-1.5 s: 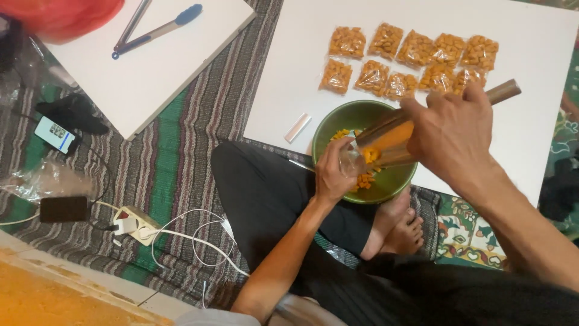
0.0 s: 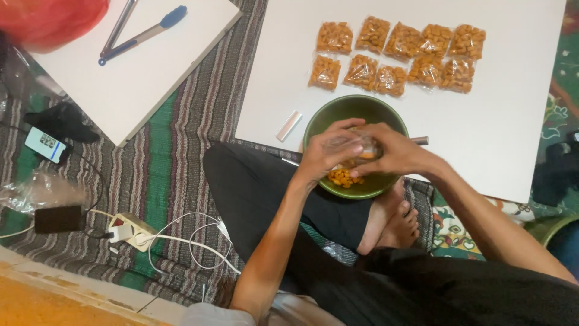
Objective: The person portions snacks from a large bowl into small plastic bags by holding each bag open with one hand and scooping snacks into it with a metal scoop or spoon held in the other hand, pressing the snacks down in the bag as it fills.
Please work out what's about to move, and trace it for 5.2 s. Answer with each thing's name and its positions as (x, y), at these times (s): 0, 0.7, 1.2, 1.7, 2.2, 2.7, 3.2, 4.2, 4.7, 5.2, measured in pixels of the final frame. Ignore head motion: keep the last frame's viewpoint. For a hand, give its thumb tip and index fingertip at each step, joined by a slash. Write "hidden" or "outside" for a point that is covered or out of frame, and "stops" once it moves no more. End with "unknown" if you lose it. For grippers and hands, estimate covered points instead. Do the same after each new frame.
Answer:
metal scoop: (385, 145) (385, 145) hidden hidden hidden hidden hidden (368, 147) (373, 148) (407, 131)
small clear plastic bag: (356, 149) (358, 140) (363, 135) (360, 137) (358, 139) (357, 142) (361, 141) (313, 146) (314, 146) (324, 147)
left hand: (364, 150)/(362, 141) (347, 138)/(345, 135) (359, 150)/(346, 127) (348, 148)/(339, 126) (343, 150)/(337, 126) (341, 142)/(337, 139) (361, 167)/(335, 117) (323, 138)/(315, 125) (319, 131)/(325, 128) (339, 146)/(329, 137)
right hand: (355, 176)/(354, 141) (352, 147)/(359, 123) (354, 146)/(357, 119) (356, 140)/(358, 109) (375, 125)/(377, 105) (368, 150)/(360, 132) (365, 158)/(364, 124) (381, 152)/(376, 131) (392, 143)/(380, 128) (425, 122)/(421, 105)

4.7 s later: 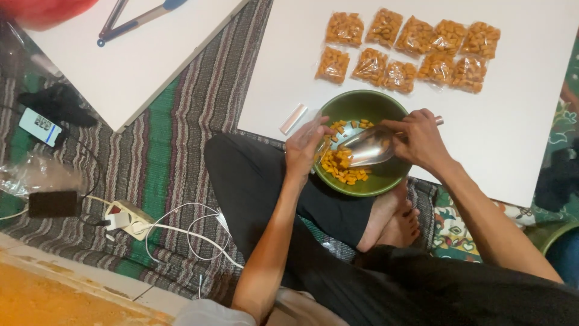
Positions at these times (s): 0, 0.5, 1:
metal scoop: (375, 145) (412, 128) (416, 124)
small clear plastic bag: (317, 141) (327, 142) (344, 145)
left hand: (323, 126)/(329, 122) (342, 142)/(333, 132) (355, 147)/(344, 129)
right hand: (395, 141)/(383, 125) (431, 120)/(428, 103) (438, 118)/(438, 94)

